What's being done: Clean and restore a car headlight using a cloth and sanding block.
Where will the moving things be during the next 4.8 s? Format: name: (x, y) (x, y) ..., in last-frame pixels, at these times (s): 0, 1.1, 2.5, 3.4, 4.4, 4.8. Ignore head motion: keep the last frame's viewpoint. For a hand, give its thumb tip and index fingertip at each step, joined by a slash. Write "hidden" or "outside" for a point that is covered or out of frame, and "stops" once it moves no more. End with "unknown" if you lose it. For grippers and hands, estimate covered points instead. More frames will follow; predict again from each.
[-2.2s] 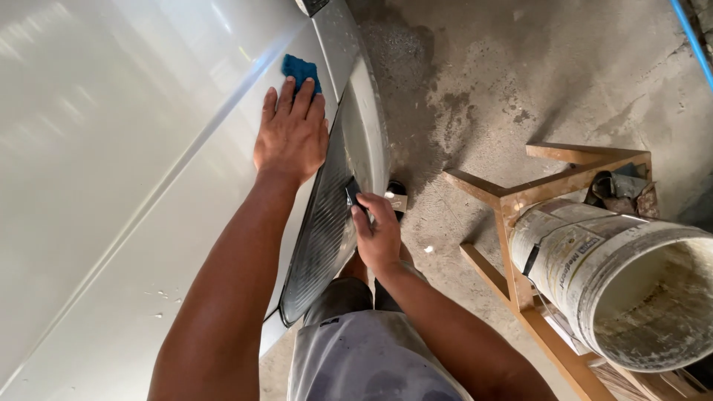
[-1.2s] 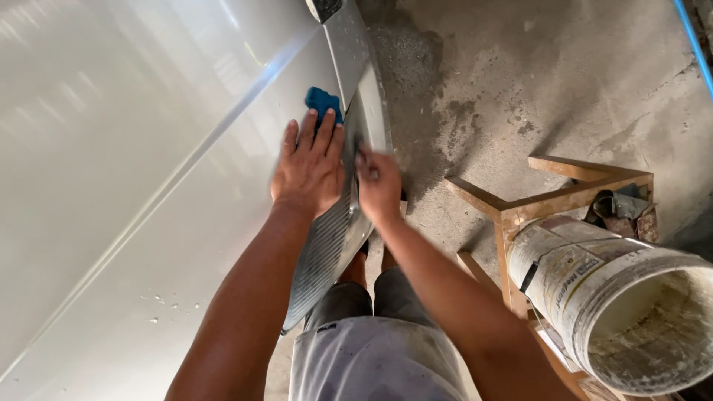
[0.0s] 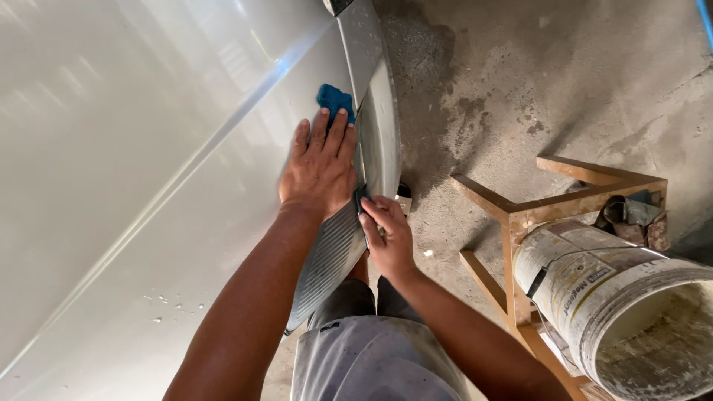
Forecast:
dark gray sanding block: (362, 205) (376, 210) (378, 151) (378, 221) (373, 112) (374, 110)
right hand: (360, 211)/(360, 196) (376, 209)/(379, 190) (381, 153)/(379, 139) (378, 215)/(380, 204) (380, 119)/(378, 101) (379, 112)/(374, 94)

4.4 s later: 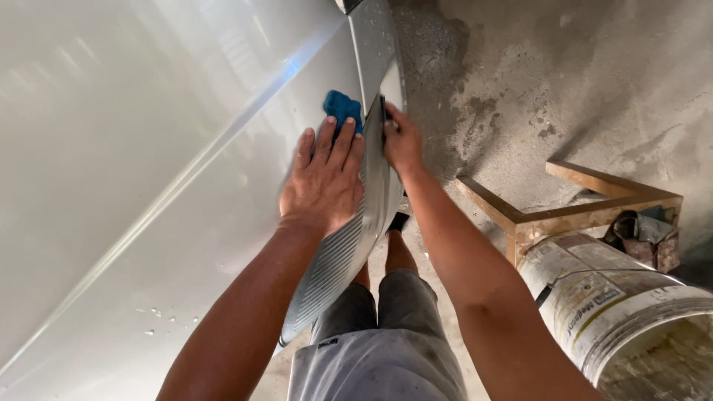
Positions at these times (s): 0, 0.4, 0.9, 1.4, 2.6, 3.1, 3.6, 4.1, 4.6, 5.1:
dark gray sanding block: (383, 119) (384, 117) (385, 119) (385, 119) (382, 128) (380, 130) (377, 138) stops
right hand: (390, 126)/(389, 108) (389, 119)/(385, 101) (387, 115)/(384, 97) (390, 120)/(388, 97) (387, 127)/(383, 104) (387, 126)/(382, 102) (386, 135)/(381, 110) stops

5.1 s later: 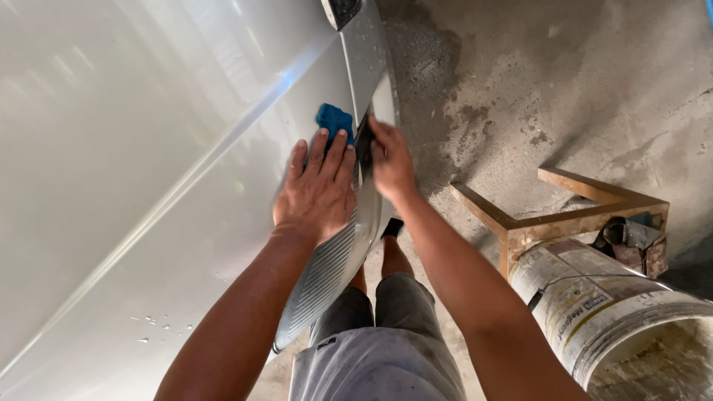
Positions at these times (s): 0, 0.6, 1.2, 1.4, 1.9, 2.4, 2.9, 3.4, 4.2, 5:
dark gray sanding block: (367, 143) (373, 126) (374, 141) (373, 162) (378, 158) (378, 171) (382, 189) (372, 175) (361, 202) (361, 182)
right hand: (376, 144)/(371, 118) (377, 119)/(373, 99) (380, 137)/(375, 114) (378, 159)/(375, 137) (384, 160)/(380, 137) (382, 168)/(380, 145) (385, 187)/(383, 166) (375, 173)/(372, 150) (363, 212)/(356, 187) (367, 187)/(364, 162)

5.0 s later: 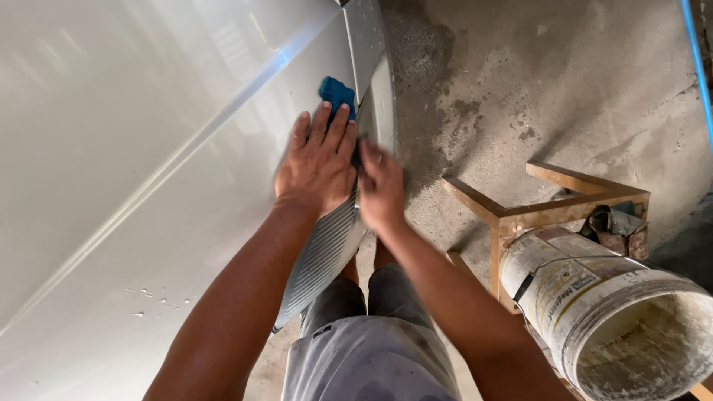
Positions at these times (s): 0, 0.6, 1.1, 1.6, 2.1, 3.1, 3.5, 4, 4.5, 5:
blue cloth: (338, 98) (338, 99) (339, 98) (339, 99) (385, 154) (375, 220) (391, 277) (640, 384) outside outside
dark gray sanding block: (359, 163) (366, 127) (364, 124) (365, 124) (423, 224) (468, 251) (497, 311) (639, 381) (614, 317) (528, 287)
left hand: (351, 166)/(349, 120) (352, 169)/(350, 124) (353, 169)/(351, 122) (353, 170)/(352, 123) (381, 211)/(388, 179) (348, 258)/(367, 236) (395, 269)/(393, 243) (648, 394)/(654, 372) (558, 342)/(553, 329) (543, 341)/(537, 324)
right hand: (364, 167)/(362, 142) (376, 127)/(373, 103) (373, 124)/(369, 99) (374, 120)/(372, 98) (425, 218)/(420, 200) (483, 247)/(469, 226) (528, 310)/(506, 279) (646, 389)/(670, 374) (611, 322)/(622, 310) (524, 295)/(527, 279)

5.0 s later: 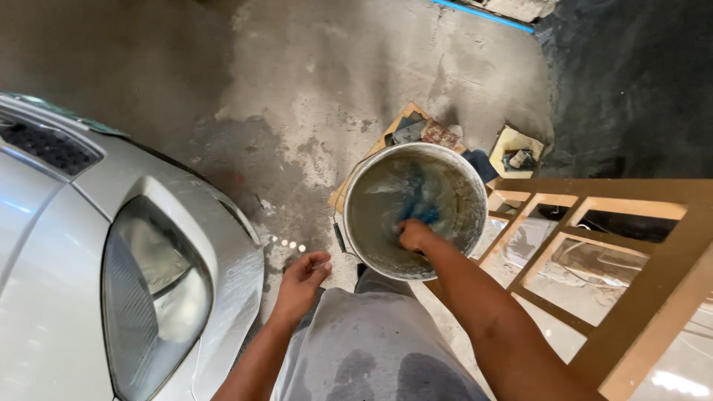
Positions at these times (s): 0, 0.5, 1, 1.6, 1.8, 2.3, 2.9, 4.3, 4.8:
blue cloth: (419, 207) (395, 228) (416, 223) (407, 215) (407, 216) (407, 219) (434, 201) (60, 363) (74, 298)
dark gray sanding block: (401, 229) (417, 226) (443, 208) (415, 220) (407, 231) (427, 206) (436, 225) (180, 284) (204, 293)
left hand: (327, 266)/(328, 257) (389, 178)/(398, 181) (417, 201)/(419, 189) (395, 223)/(388, 192) (385, 214)/(378, 202) (401, 171)/(425, 176) (448, 195)/(437, 190) (136, 358)/(129, 322) (146, 294)/(142, 268)
right hand: (401, 238)/(398, 224) (431, 234)/(409, 221) (444, 205)/(436, 187) (421, 230)/(416, 217) (414, 235)/(407, 224) (425, 209)/(411, 190) (429, 206)/(419, 197) (179, 286)/(170, 272) (201, 295)/(198, 277)

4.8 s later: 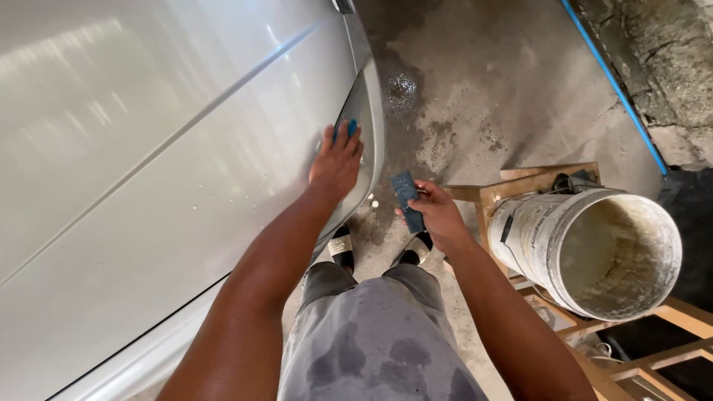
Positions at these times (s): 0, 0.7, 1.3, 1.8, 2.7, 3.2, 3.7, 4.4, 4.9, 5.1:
blue cloth: (348, 130) (334, 145) (353, 110) (329, 147) (310, 81) stops
dark gray sanding block: (409, 202) (399, 196) (400, 185) (393, 141) (352, 111) (351, 127) (348, 141) (352, 110) (346, 127) (353, 100)
left hand: (351, 165)/(359, 140) (335, 184)/(350, 158) (358, 149)/(367, 127) (326, 191)/(347, 164) (320, 113)/(326, 85) stops
right hand: (410, 202)/(408, 185) (402, 198)/(398, 181) (403, 186)/(400, 169) (396, 148)/(392, 132) (352, 116)/(354, 101) (346, 135)/(348, 120) (341, 149)/(344, 132) (352, 111)/(356, 97) (343, 134)/(347, 117) (353, 100)/(357, 89)

